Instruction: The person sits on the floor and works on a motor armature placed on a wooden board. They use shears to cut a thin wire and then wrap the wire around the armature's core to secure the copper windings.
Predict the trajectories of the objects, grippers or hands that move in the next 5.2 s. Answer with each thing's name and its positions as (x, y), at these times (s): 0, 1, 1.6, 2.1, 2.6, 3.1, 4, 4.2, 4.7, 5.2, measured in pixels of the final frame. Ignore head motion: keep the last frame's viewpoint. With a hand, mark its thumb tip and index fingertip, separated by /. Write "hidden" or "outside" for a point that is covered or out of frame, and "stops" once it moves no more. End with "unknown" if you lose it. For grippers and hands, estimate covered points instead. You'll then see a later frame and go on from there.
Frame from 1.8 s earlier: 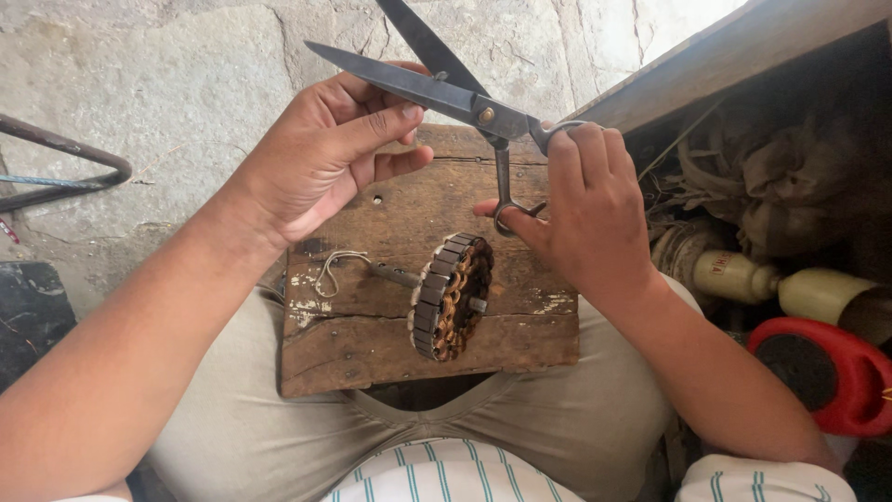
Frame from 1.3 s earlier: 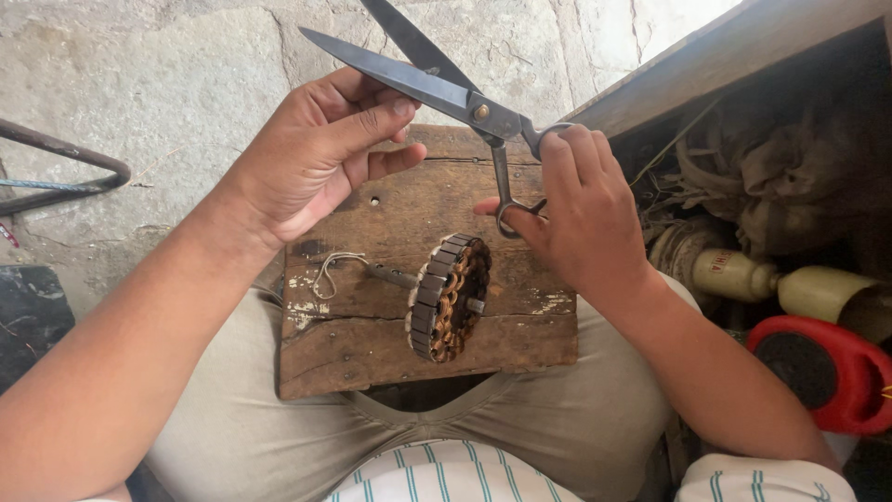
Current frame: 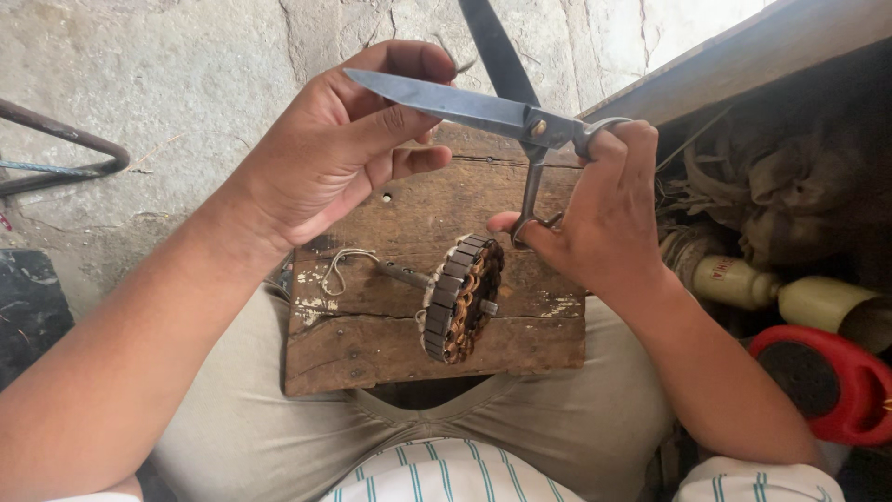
large metal shears: (537, 127) (517, 118) (503, 116) (522, 119) (521, 122) (513, 123) (497, 123) (490, 131) (494, 135) (507, 115)
short wire piece with whitish sleeve: (461, 66) hidden hidden (455, 71) (454, 75) hidden hidden (440, 90) (437, 74) (435, 58)
left hand: (429, 124)/(449, 80) (428, 120)/(446, 90) (432, 113)/(446, 93) (433, 108)/(453, 78) (431, 116)/(450, 85) (423, 113)/(440, 86) (423, 115)/(434, 98) (427, 112)/(441, 92) (426, 105)/(446, 84) (415, 106)/(434, 98)
right hand: (487, 225)/(581, 144) (487, 202)/(571, 147) (511, 209)/(542, 173) (492, 249)/(525, 169) (481, 211)/(570, 153) (479, 202)/(568, 167) (483, 212)/(543, 179) (495, 229)/(525, 198) (536, 235)/(509, 222) (511, 202)/(566, 175)

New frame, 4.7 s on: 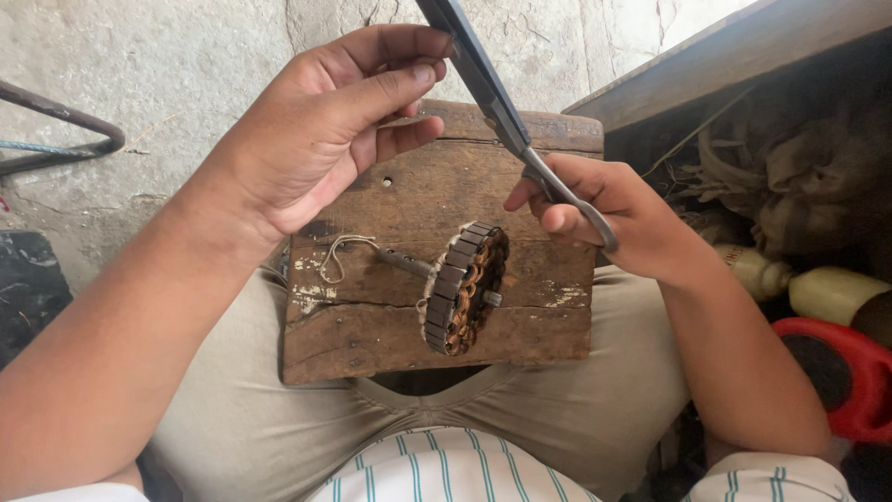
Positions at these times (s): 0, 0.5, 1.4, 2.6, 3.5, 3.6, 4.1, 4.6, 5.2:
large metal shears: (500, 113) (516, 91) (510, 122) (506, 152) stops
short wire piece with whitish sleeve: (439, 43) (437, 26) (457, 59) (511, 166) (532, 199) (532, 201) (528, 199) (524, 200) (518, 197)
left hand: (426, 78)/(448, 54) (414, 80)/(435, 71) (436, 111)/(449, 95) (498, 175)/(498, 161) (518, 208)/(518, 197) (514, 211)/(514, 201) (514, 208)/(501, 203) (513, 208)/(504, 210) (506, 204)/(493, 198)
right hand: (544, 223)/(514, 208) (517, 186)/(577, 157) (573, 231)/(516, 209) (514, 208)/(556, 169) (525, 210)/(561, 209) (526, 210)/(565, 216) (522, 215)/(560, 212) (511, 223)/(529, 220) (529, 203)/(536, 180)

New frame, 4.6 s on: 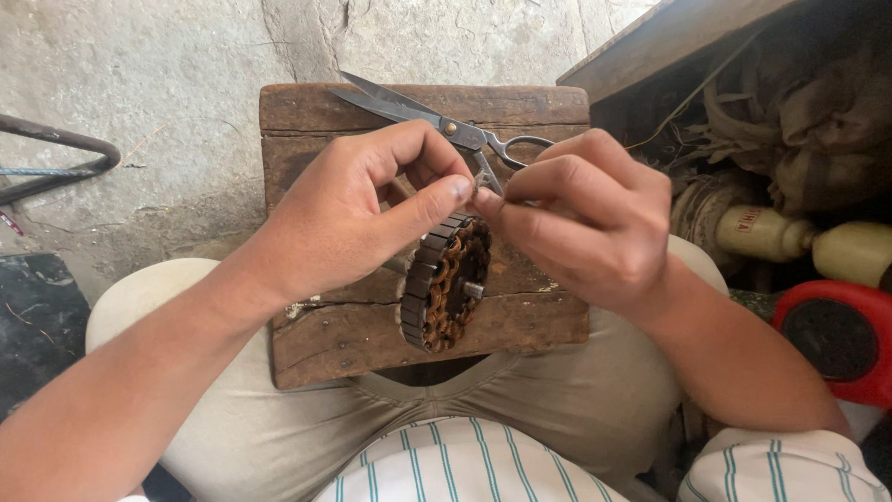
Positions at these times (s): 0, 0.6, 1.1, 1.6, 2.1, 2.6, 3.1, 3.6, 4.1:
left hand: (468, 193)/(464, 195) (462, 189)/(449, 183) (464, 197)/(455, 187) (470, 186)/(459, 172) (472, 176)/(460, 166) (470, 186)/(467, 176) (470, 189)/(454, 177) (464, 179)/(458, 164) (470, 198)/(463, 183)
right hand: (470, 209)/(487, 204) (488, 184)/(486, 159) (485, 180)/(493, 176) (504, 175)/(491, 180) (500, 177)/(484, 182) (498, 184)/(481, 186) (502, 173)/(485, 182) (485, 189)/(483, 149) (485, 193)/(491, 173)

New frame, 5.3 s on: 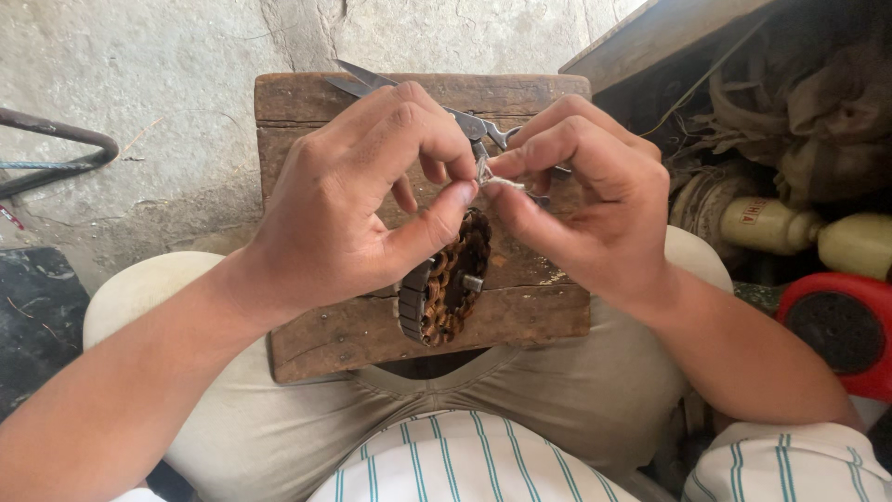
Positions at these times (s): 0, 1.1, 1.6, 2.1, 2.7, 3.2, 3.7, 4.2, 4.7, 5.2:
short wire piece with whitish sleeve: (492, 179) (478, 155) (484, 144) (480, 145) (477, 150) (483, 155) (479, 156) (472, 162) (466, 160) (453, 181)
left hand: (468, 187)/(449, 179) (471, 168)/(470, 147) (476, 179)/(460, 164) (468, 162)/(453, 153) (471, 182)/(441, 156) (470, 195)/(453, 168) (469, 173)/(441, 156) (466, 173)/(441, 159) (462, 168)/(423, 163) (437, 180)/(393, 119)
right hand: (499, 189)/(508, 170) (487, 170)/(499, 155) (492, 157)/(504, 153) (482, 164)/(493, 157) (483, 170)/(500, 165) (485, 153)/(496, 139) (477, 172)/(489, 155) (473, 200)/(473, 164) (468, 202)/(463, 163) (465, 196)/(472, 174)

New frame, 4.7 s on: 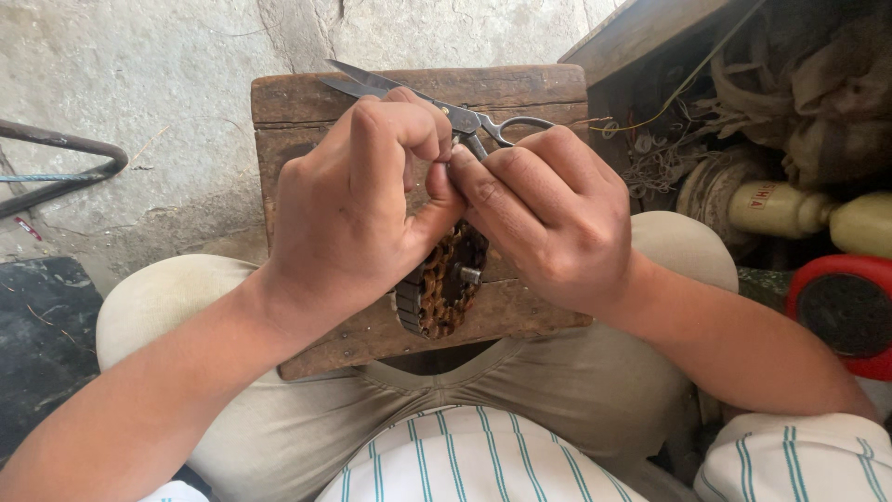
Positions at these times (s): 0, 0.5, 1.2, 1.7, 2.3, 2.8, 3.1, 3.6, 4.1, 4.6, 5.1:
short wire piece with whitish sleeve: (454, 145) (444, 168) (464, 124) (448, 137) (438, 172) (470, 152) (475, 128) (467, 129) (475, 144) (473, 131) (462, 149)
left hand: (452, 154)/(409, 148) (428, 168)/(380, 107) (449, 156)/(406, 142) (448, 149)/(406, 142) (440, 168)/(413, 156) (315, 66)/(300, 34) (305, 25)/outside (472, 150)/(468, 112) (473, 153)/(469, 142) (468, 132)/(454, 112) (432, 116)/(436, 121)
right hand: (460, 189)/(451, 148) (457, 183)/(462, 160) (472, 146)/(478, 126) (469, 180)/(454, 140) (451, 195)/(453, 164) (493, 161)/(503, 142) (512, 140)/(515, 124) (493, 146)/(492, 129) (488, 159)/(490, 142) (500, 146)/(498, 136) (483, 157)/(485, 158)

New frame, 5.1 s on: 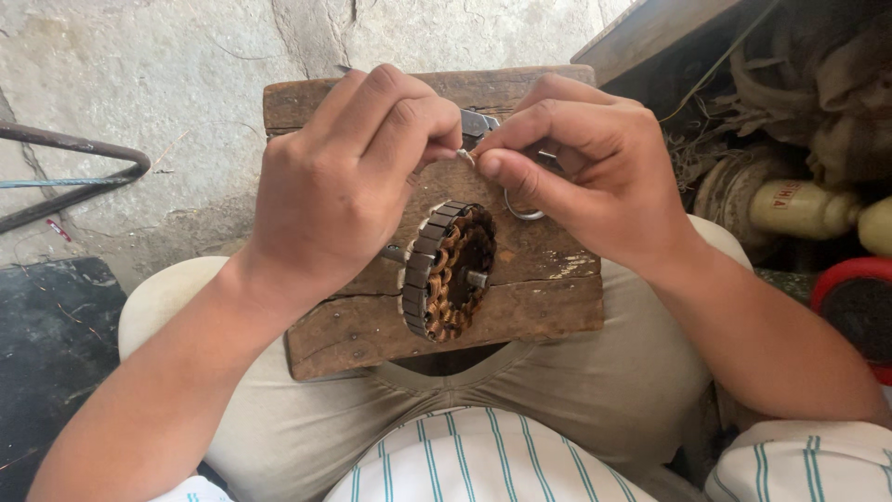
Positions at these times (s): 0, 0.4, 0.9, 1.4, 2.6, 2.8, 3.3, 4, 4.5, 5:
short wire piece with whitish sleeve: (467, 156) (466, 152) (467, 126) (453, 114) (439, 134) (435, 138) (433, 139) (442, 110) (440, 109) (438, 132)
left hand: (436, 124)/(440, 130) (455, 133)/(438, 126) (457, 138)/(439, 99) (448, 118)/(422, 74) (424, 138)/(402, 110) (426, 144)/(394, 111) (432, 150)/(399, 113) (435, 127)/(425, 97) (433, 113)/(429, 77) (435, 117)/(442, 91)
right hand: (489, 164)/(491, 164) (489, 160)/(483, 162) (484, 137)/(492, 127) (466, 131)/(475, 111) (450, 173)/(455, 148) (450, 178)/(462, 154) (447, 180)/(470, 161) (455, 137)/(470, 122) (452, 140)/(456, 118) (453, 149)/(454, 125)

